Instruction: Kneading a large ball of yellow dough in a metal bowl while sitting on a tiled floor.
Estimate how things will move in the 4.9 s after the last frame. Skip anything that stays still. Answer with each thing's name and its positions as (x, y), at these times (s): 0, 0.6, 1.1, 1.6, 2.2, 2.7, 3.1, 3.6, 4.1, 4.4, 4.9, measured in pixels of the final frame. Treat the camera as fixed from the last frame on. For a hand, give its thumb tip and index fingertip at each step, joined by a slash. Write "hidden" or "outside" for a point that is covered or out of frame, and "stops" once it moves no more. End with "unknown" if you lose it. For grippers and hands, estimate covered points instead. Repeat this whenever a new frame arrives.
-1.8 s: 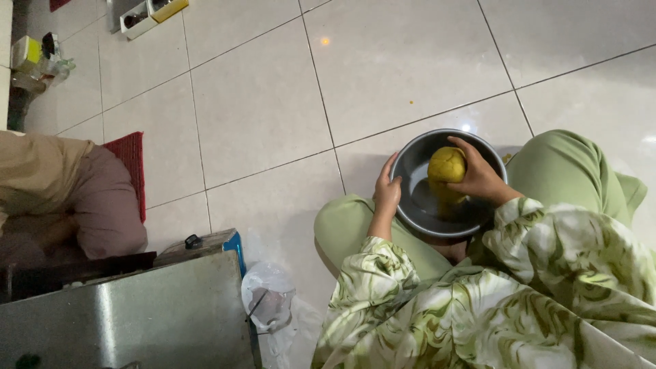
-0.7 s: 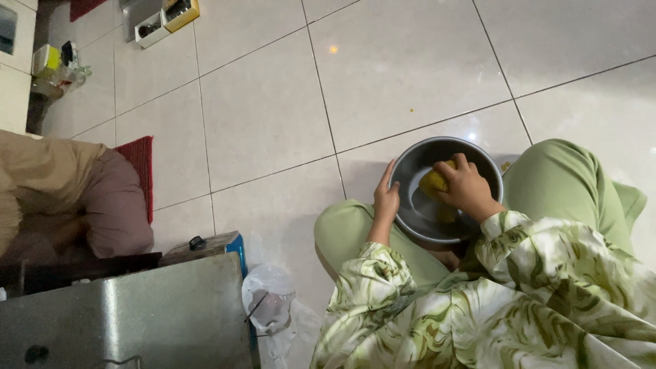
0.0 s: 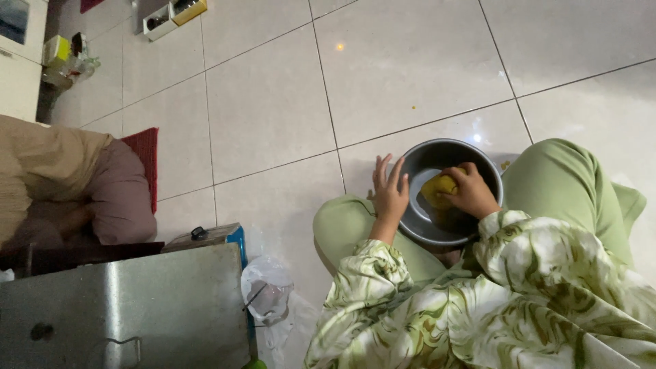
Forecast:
yellow dough ball: (441, 191) (437, 191) (438, 188) (443, 189) (436, 188) (434, 180) (438, 189) (450, 182) (440, 193) (441, 174) (449, 205)
left hand: (406, 174)/(405, 156) (419, 170)/(429, 168) (424, 179)/(427, 169) (444, 188)/(431, 171) (423, 182)/(415, 168) (417, 169)/(406, 167) (442, 180)/(433, 168) (405, 164)/(403, 151) (411, 174)/(417, 157) stops
right hand: (444, 196)/(444, 172) (441, 176)/(446, 173) (450, 178)/(449, 172) (455, 176)/(455, 173) (441, 201)/(429, 174) (432, 201)/(439, 165) (441, 211)/(434, 165) (443, 200)/(457, 165) (433, 213)/(432, 177) (437, 193)/(438, 158) (448, 236)/(445, 199)

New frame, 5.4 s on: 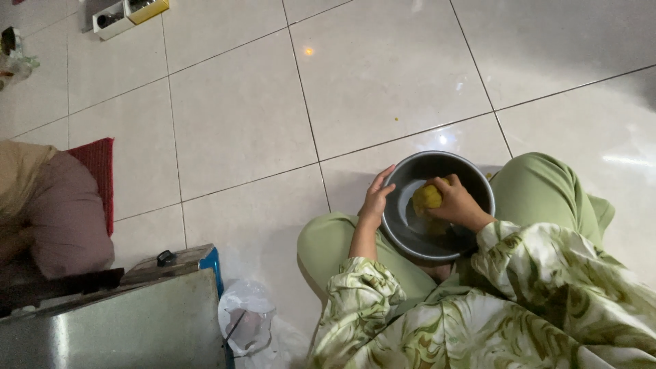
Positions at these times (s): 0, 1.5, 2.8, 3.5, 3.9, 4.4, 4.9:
yellow dough ball: (429, 199) (417, 205) (430, 198) (425, 201) (424, 207) (428, 210) (430, 205)
left hand: (394, 186)/(394, 166) (391, 185)/(390, 168) (391, 183)/(382, 167) (420, 221)/(423, 183) (427, 226)/(422, 191) (443, 225)/(431, 189) (432, 220)/(432, 188)
right hand: (427, 212)/(428, 182) (415, 221)/(408, 193) (434, 221)/(425, 194) (423, 218)/(425, 184) (428, 196)/(424, 191) (435, 189)/(435, 177) (442, 185)/(439, 174)

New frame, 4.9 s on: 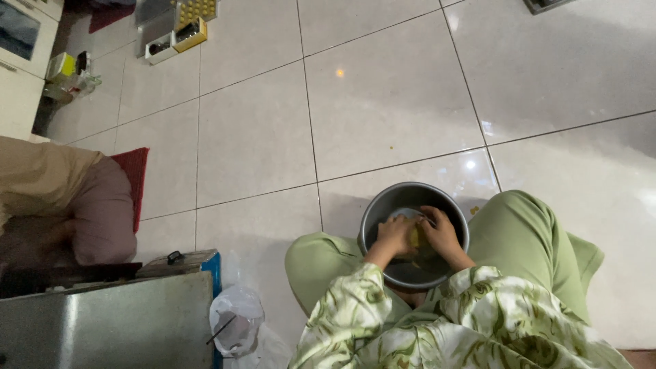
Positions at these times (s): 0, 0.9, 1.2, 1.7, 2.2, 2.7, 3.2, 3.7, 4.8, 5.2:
yellow dough ball: (412, 237) (413, 222) (415, 234) (412, 233) (407, 235) (400, 232) (408, 230) (401, 236) (400, 236) (403, 229)
round metal bowl: (415, 236) (404, 230) stops
left hand: (414, 252)/(417, 221) (405, 247)/(414, 204) (406, 257)/(414, 223) (410, 251)/(412, 215) (401, 255)/(410, 217) (400, 246)/(407, 219) (407, 245)/(423, 220) (403, 261)/(413, 232) (388, 255)/(390, 221) (394, 246)/(397, 216)
right hand: (423, 219)/(422, 208) (437, 206)/(433, 193) (435, 207)/(432, 195) (438, 208)/(433, 195) (433, 207)/(429, 194) (430, 207)/(429, 194) (428, 205)/(430, 196) stops

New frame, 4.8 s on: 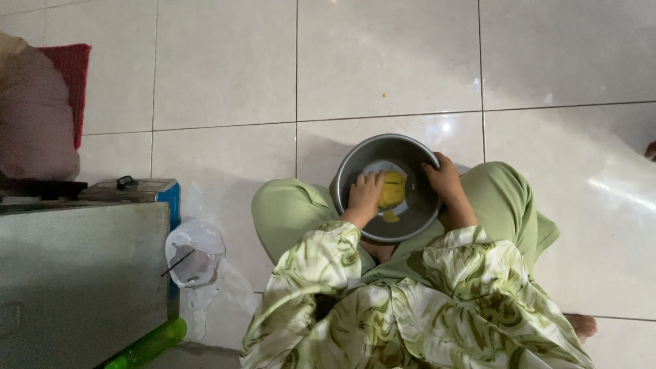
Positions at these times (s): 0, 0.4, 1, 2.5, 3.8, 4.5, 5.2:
yellow dough ball: (388, 190) (395, 182) (398, 181) (397, 186) (391, 186) (399, 178) (401, 179)
left hand: (373, 207)/(381, 173) (382, 199)/(392, 168) (387, 193)/(409, 166) (403, 199)/(401, 179) (395, 206)/(392, 170) (399, 198)/(403, 162) (392, 191)/(403, 160)

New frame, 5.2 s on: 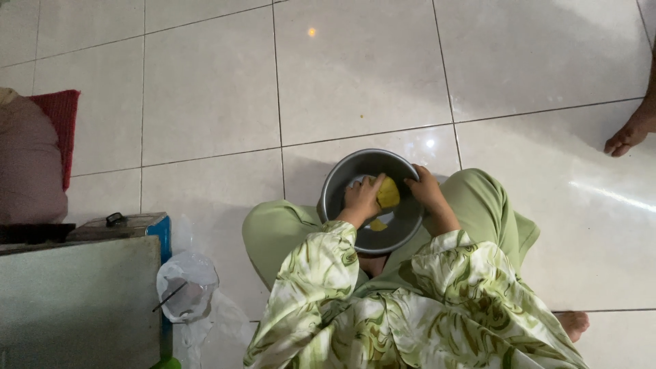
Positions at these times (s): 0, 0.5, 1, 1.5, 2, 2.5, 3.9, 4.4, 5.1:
yellow dough ball: (383, 193) (384, 210) (377, 196) (378, 207) (367, 216) (368, 212) (359, 203) (366, 212) (363, 189)
left hand: (376, 205)/(383, 175) (376, 228)/(381, 192) (381, 213)/(367, 172) (389, 224)/(388, 194) (367, 234)/(369, 206) (374, 224)/(371, 202) (336, 176)/(341, 159) stops
right hand: (406, 181)/(407, 166) (407, 181)/(407, 166) (408, 181)/(407, 166) (401, 182)/(399, 168) (404, 182)/(402, 166) (406, 181)/(406, 165) (365, 221)/(355, 189) (374, 232)/(367, 204) (368, 209)/(371, 176)

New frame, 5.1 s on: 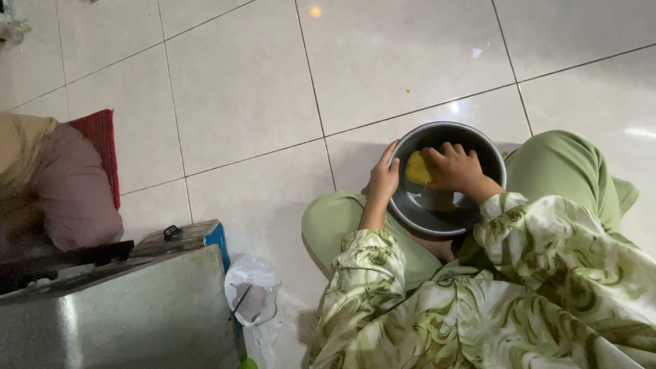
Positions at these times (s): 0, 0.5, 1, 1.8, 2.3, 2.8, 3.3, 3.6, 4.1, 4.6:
yellow dough ball: (423, 168) (425, 185) (424, 166) (424, 174) (415, 172) (421, 181) (422, 173) (428, 177) (417, 173) (433, 177)
right hand: (431, 189)/(430, 153) (428, 206)/(415, 170) (435, 185)/(426, 151) (429, 194)/(420, 161) (418, 189)/(410, 159) (431, 203)/(413, 167) (432, 194)/(424, 153) (443, 199)/(440, 164) (419, 185)/(418, 157) (434, 196)/(432, 169)

